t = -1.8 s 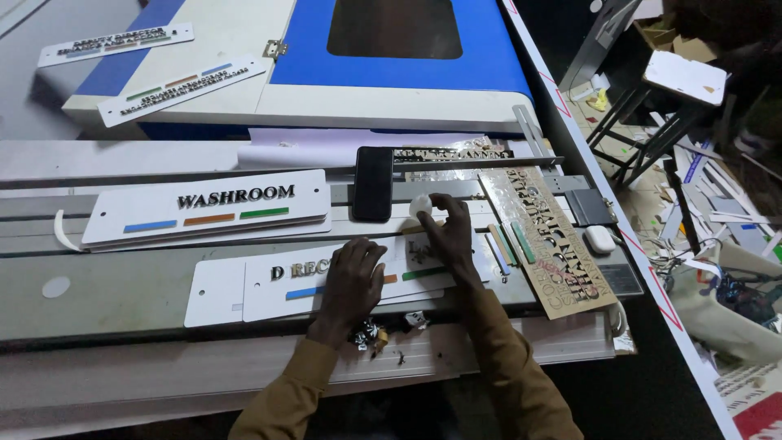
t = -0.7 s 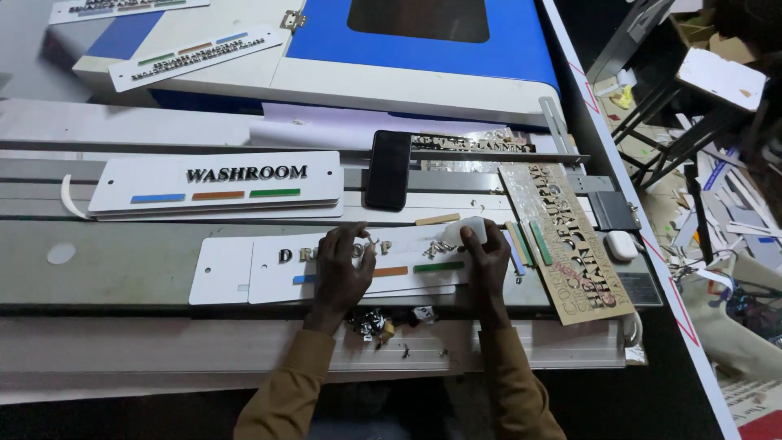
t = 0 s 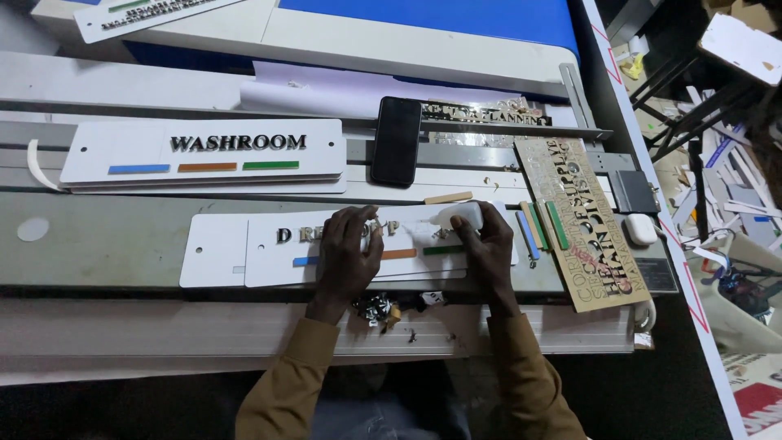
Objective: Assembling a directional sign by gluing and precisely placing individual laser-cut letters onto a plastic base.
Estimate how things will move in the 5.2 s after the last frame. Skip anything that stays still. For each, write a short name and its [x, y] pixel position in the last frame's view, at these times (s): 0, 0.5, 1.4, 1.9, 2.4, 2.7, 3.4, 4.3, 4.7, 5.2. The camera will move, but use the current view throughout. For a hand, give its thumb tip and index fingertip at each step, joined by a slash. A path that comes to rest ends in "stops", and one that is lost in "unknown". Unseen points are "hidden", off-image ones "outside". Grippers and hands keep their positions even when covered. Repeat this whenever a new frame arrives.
small translucent glue bottle: [457, 219] [454, 219] [453, 220] [455, 221] [458, 221] [462, 220] [474, 215] [451, 177] stops
small mirrored letter L: [374, 224] [373, 225] [373, 225] [374, 225] [374, 225] [374, 225] [373, 226] [378, 230] [383, 232] [396, 233]
left hand: [375, 230]/[378, 208] [376, 229]/[377, 210] [376, 230]/[380, 212] [377, 230]/[380, 212] [377, 230]/[379, 214] [376, 230]/[378, 214] [377, 230]/[379, 214] [380, 236]/[382, 217] [386, 239]/[388, 216] [392, 241]/[394, 212]
right hand: [450, 218]/[458, 206] [449, 219]/[458, 207] [449, 219]/[457, 208] [451, 219]/[457, 212] [455, 217]/[460, 213] [460, 215]/[464, 211] [476, 211]/[481, 207] [444, 184]/[459, 157] [413, 229]/[412, 223] [404, 236]/[399, 230]

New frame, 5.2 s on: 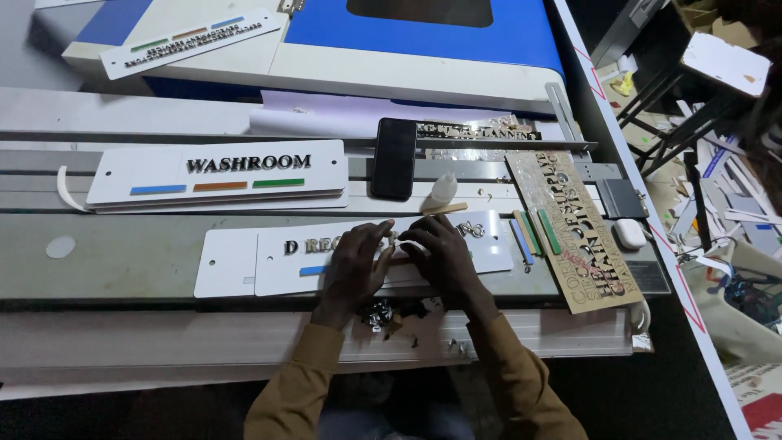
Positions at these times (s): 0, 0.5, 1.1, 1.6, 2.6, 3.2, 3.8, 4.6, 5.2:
right hand: [403, 244]/[399, 239] [411, 243]/[408, 241] [416, 241]/[413, 238] [417, 239]/[411, 238] [417, 240]/[411, 237] [419, 240]/[412, 236] [423, 238]/[415, 232] [420, 244]/[414, 238] [420, 243]/[414, 238]

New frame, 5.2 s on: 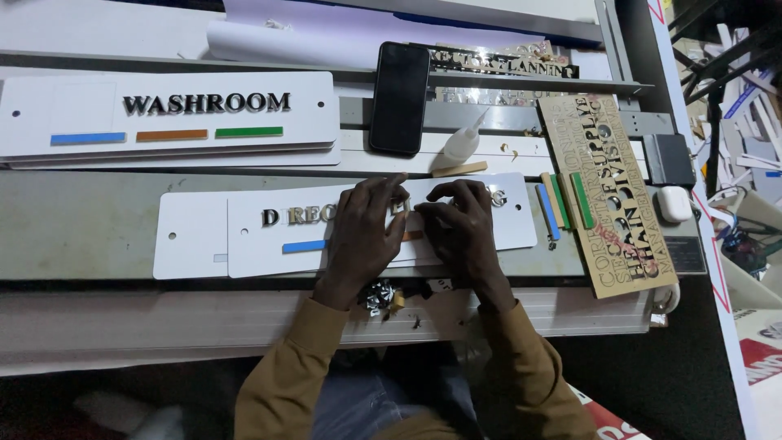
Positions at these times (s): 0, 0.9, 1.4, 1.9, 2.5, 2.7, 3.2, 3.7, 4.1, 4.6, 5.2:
left hand: [399, 216]/[405, 173] [401, 213]/[407, 181] [403, 215]/[412, 198] [402, 217]/[410, 211] [401, 218]/[404, 218] [400, 219]/[403, 219] [407, 223]/[408, 219] [404, 223]/[407, 219] [402, 226]/[407, 218] [401, 225]/[408, 217] [394, 224]/[411, 211]

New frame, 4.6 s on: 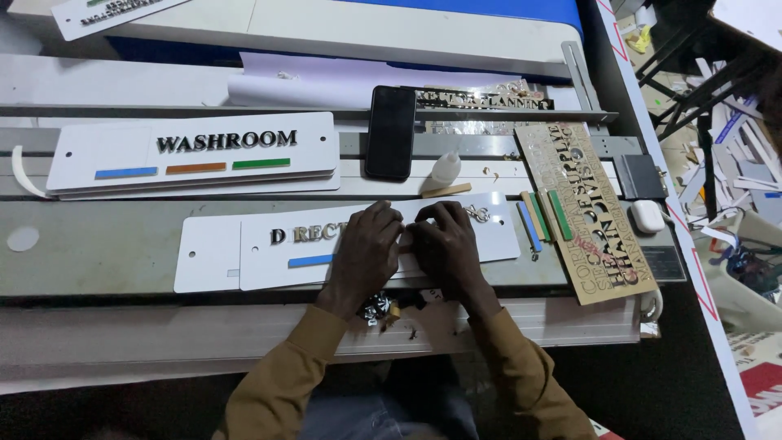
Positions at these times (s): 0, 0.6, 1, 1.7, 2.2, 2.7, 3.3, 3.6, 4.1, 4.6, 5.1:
left hand: [395, 240]/[401, 233] [388, 238]/[403, 227] [392, 238]/[402, 235] [394, 238]/[399, 233] [392, 240]/[400, 233] [390, 237]/[403, 227] [393, 240]/[401, 227] [393, 239]/[399, 227] [387, 233]/[399, 218] [442, 237]/[443, 214] [431, 230]/[443, 209]
right hand: [409, 236]/[411, 231] [409, 235]/[411, 229] [411, 236]/[411, 226] [410, 234]/[412, 229] [410, 233]/[410, 229] [412, 236]/[411, 228] [411, 237]/[411, 229] [429, 225]/[419, 222] [463, 213]/[454, 208] [476, 210]/[478, 196] [443, 187]/[471, 147]

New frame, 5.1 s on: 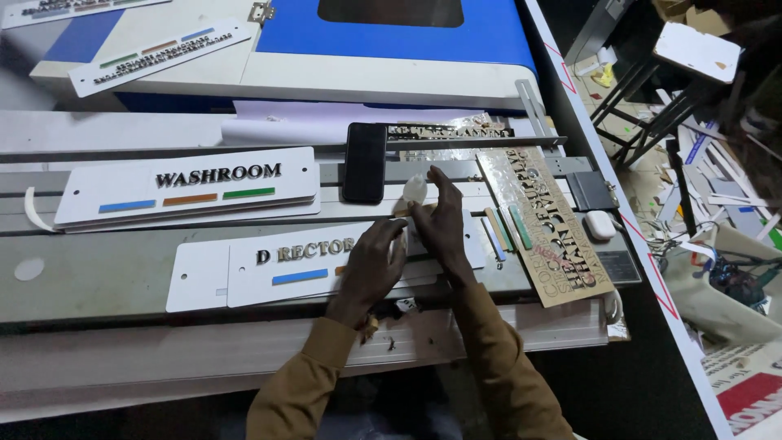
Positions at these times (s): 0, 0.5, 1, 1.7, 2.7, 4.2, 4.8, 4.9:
small translucent glue bottle: [414, 191] [427, 201] [442, 216] [440, 220] stops
small mirrored letter A: [402, 224] [363, 239] [356, 231] [370, 230] [367, 235] stops
left hand: [400, 242]/[409, 223] [362, 245]/[366, 230] [362, 239]/[358, 223] [372, 236]/[372, 221] [370, 239]/[373, 226] stops
right hand: [411, 205]/[432, 168] [419, 205]/[429, 177] [439, 213]/[444, 206] [435, 216]/[442, 210] stops

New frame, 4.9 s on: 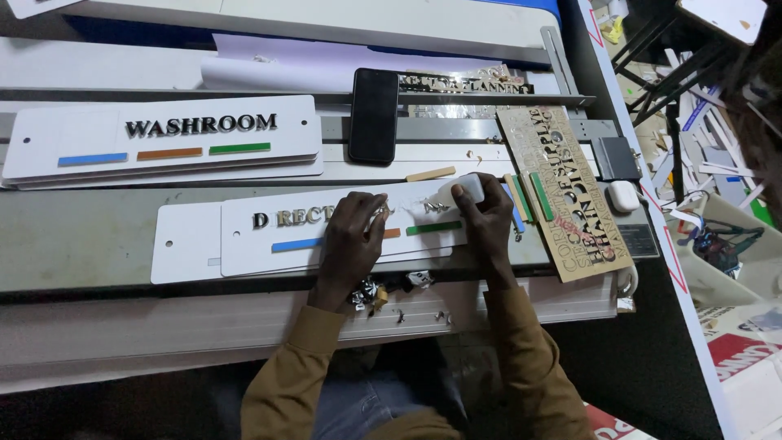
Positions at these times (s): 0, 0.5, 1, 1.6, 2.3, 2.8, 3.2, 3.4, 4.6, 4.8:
small translucent glue bottle: [457, 192] [453, 193] [453, 194] [484, 183] [476, 156] [467, 152] stops
small mirrored letter A: [382, 208] [383, 208] [383, 208] [383, 210] [385, 211] [386, 209] [391, 210] [392, 211] [403, 207] [404, 207]
left hand: [383, 214]/[389, 198] [384, 213]/[388, 196] [384, 213]/[389, 196] [385, 213]/[389, 198] [386, 214]/[392, 199] [389, 216]/[392, 199] [394, 216]/[394, 200] [397, 218]/[396, 203] [394, 218]/[399, 208] [394, 219]/[399, 212]
right hand: [455, 185]/[461, 180] [449, 190]/[458, 183] [449, 191]/[457, 185] [477, 184]/[491, 174] [469, 158]/[483, 136] [412, 210]/[408, 203] [402, 214]/[397, 212] [403, 216]/[401, 216] [415, 218]/[417, 211] [415, 216]/[416, 211]

